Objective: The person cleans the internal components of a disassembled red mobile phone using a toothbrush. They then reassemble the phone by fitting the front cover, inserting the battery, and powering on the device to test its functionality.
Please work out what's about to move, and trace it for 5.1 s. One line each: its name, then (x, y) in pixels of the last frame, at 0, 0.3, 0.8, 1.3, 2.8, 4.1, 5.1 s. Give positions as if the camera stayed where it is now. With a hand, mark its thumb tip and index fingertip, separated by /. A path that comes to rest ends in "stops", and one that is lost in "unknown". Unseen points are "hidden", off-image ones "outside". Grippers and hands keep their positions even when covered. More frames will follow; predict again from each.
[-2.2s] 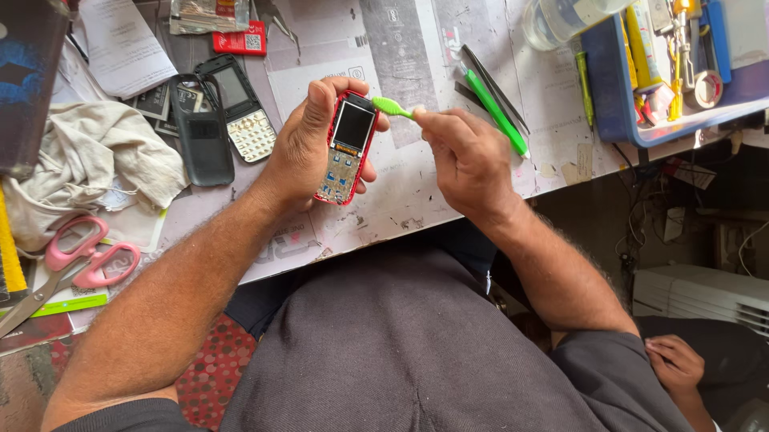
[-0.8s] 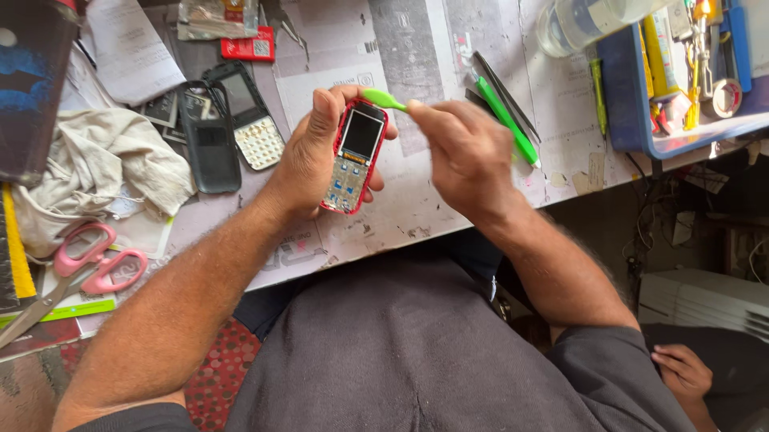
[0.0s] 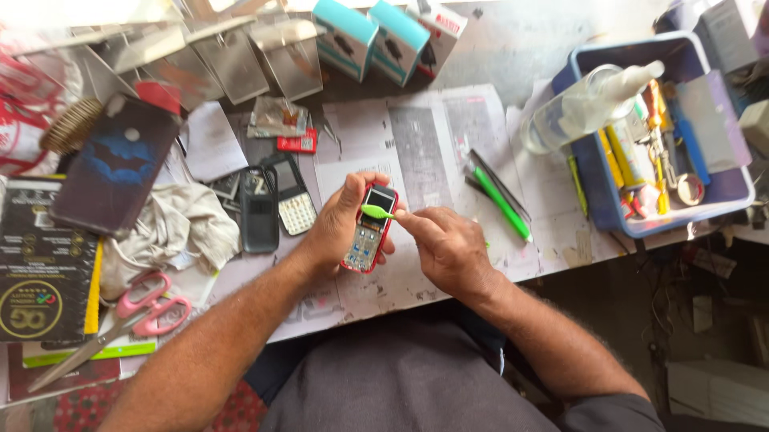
green toothbrush: (393, 216) (404, 207) (405, 218) (422, 209) (392, 225) (400, 211) (396, 228)
right hand: (420, 225)/(402, 211) (425, 219)/(414, 206) (424, 228)/(413, 214) (434, 219)/(427, 208) (415, 233)/(402, 223) (420, 219)/(408, 212) (423, 233)/(405, 222)

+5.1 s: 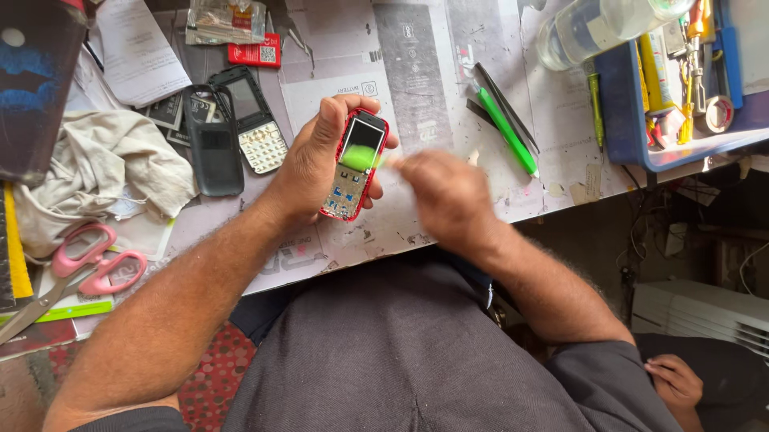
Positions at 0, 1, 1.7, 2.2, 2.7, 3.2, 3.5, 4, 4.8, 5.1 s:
green toothbrush: (382, 162) (378, 162) (388, 154) (397, 158) (387, 152) (401, 164) (403, 156) (402, 163) (409, 159) (402, 165)
right hand: (415, 169)/(394, 155) (402, 164)/(383, 154) (409, 163)/(398, 151) (419, 166)/(406, 153) (411, 159)/(395, 143) (421, 173)/(407, 159) (424, 168)/(410, 153) (426, 174)/(411, 159) (425, 169)/(415, 154) (419, 172)/(408, 160)

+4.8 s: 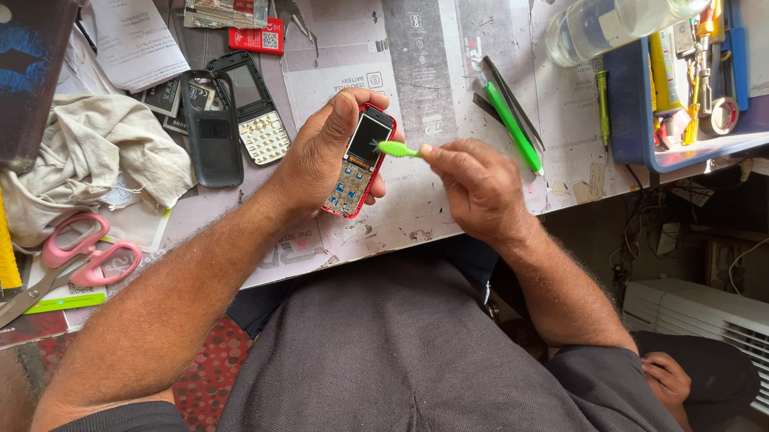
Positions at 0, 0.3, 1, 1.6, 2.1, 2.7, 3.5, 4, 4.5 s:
green toothbrush: (417, 152) (410, 159) (397, 159) (407, 135) (386, 152) (401, 158) (396, 144) (404, 137) (397, 130)
right hand: (432, 163)/(424, 148) (426, 167)/(416, 154) (415, 168)/(402, 155) (420, 147)/(414, 130) (407, 163)/(394, 150) (418, 169)/(408, 154) (421, 153)/(404, 135) (425, 151)/(414, 132) (417, 146)/(405, 126)

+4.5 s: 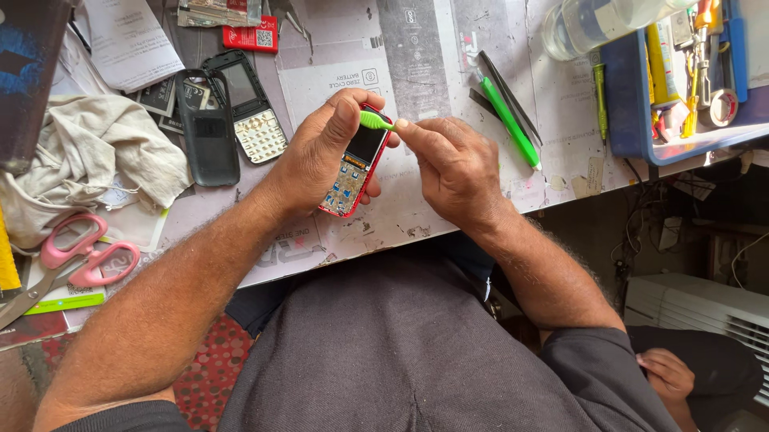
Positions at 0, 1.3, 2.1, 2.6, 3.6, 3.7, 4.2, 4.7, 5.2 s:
red mobile phone body: (356, 161) (357, 161) (356, 160) (356, 159) (363, 159) (363, 160) (217, 61) (199, 29) (244, 43)
green toothbrush: (394, 127) (408, 140) (398, 145) (416, 141) (444, 170) (448, 168) (443, 162) (438, 156) (438, 156)
black phone front cover with white keypad: (248, 107) (248, 107) (248, 107) (248, 107) (248, 107) (248, 107) (248, 107) (264, 142) (328, 121)
left hand: (341, 103)/(384, 106) (345, 100)/(385, 107) (344, 98)/(387, 108) (345, 102)/(386, 107) (381, 135)/(391, 117) (382, 139)/(390, 117) outside outside outside
right hand: (415, 143)/(402, 123) (426, 152)/(414, 133) (417, 156)/(405, 141) (433, 156)/(423, 139) (451, 187)/(449, 172) (452, 182)/(453, 167) (382, 187)/(379, 172) (251, 163)/(262, 116) (330, 156)/(341, 116)

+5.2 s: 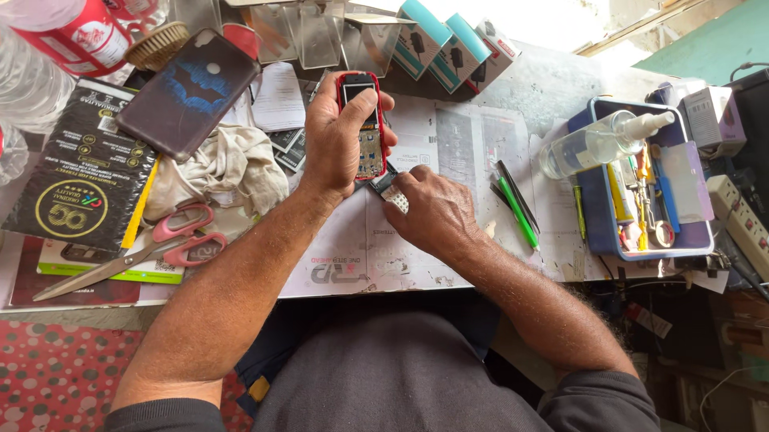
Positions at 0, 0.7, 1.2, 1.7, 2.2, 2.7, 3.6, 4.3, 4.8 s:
red mobile phone body: (362, 126) (373, 133) (368, 142) (375, 161) (372, 161) (368, 166) (375, 161) (381, 163) (383, 165)
black phone front cover with white keypad: (389, 186) (445, 170) (434, 186) (432, 179) (435, 175) (425, 170) (449, 160) (430, 188) (432, 208)
left hand: (370, 92)/(369, 86) (387, 102)/(384, 96) (381, 117)/(379, 110) (390, 131)/(391, 130) (391, 132)/(387, 131) (384, 141)/(379, 135) (392, 137)/(387, 130) (407, 160)/(396, 132) (388, 128)/(394, 132)
right hand: (386, 210)/(398, 185) (450, 199)/(462, 162) (445, 207)/(454, 177) (441, 201)/(449, 173) (442, 198)/(453, 171) (434, 194)/(443, 175) (445, 186)/(462, 163) (467, 180)/(421, 184) (467, 205)/(424, 197)

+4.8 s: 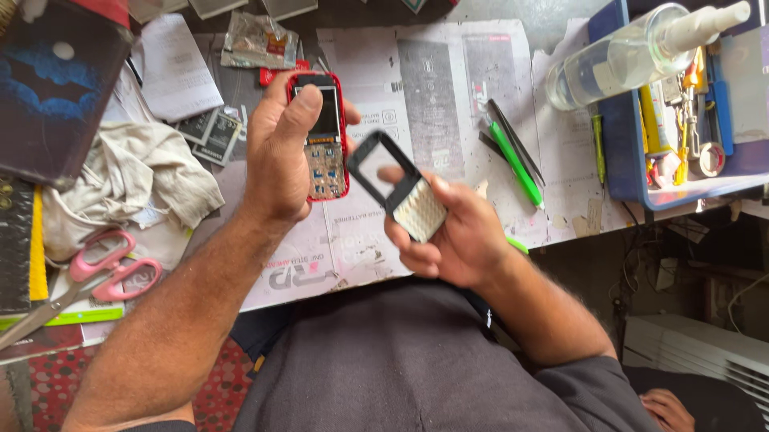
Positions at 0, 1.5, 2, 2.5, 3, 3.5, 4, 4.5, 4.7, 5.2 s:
red mobile phone body: (320, 137) (347, 230) stops
green toothbrush: (515, 244) (515, 244) (451, 203) (460, 139) (424, 130) (432, 125) (466, 108) (427, 141) (426, 139) (422, 165)
black phone front cover with white keypad: (395, 186) (395, 162) (362, 140) (377, 160) (372, 162) (372, 164) (372, 160) (372, 173) (367, 179) (365, 180)
left hand: (306, 89)/(327, 86) (407, 167)/(424, 145) (372, 146)/(378, 97) (388, 190)/(401, 94) (388, 191)/(405, 108) (384, 196)/(401, 106) (384, 191)/(405, 107) (382, 210)/(405, 115) (381, 214)/(400, 124) (376, 220)/(400, 126)
right hand: (441, 177)/(384, 172) (418, 188)/(410, 179) (449, 216)/(459, 200) (464, 158)/(471, 137) (434, 151)/(425, 131) (436, 149)/(427, 131) (463, 124)/(462, 106) (445, 156)/(431, 137) (435, 163)/(421, 147) (443, 172)/(427, 152)

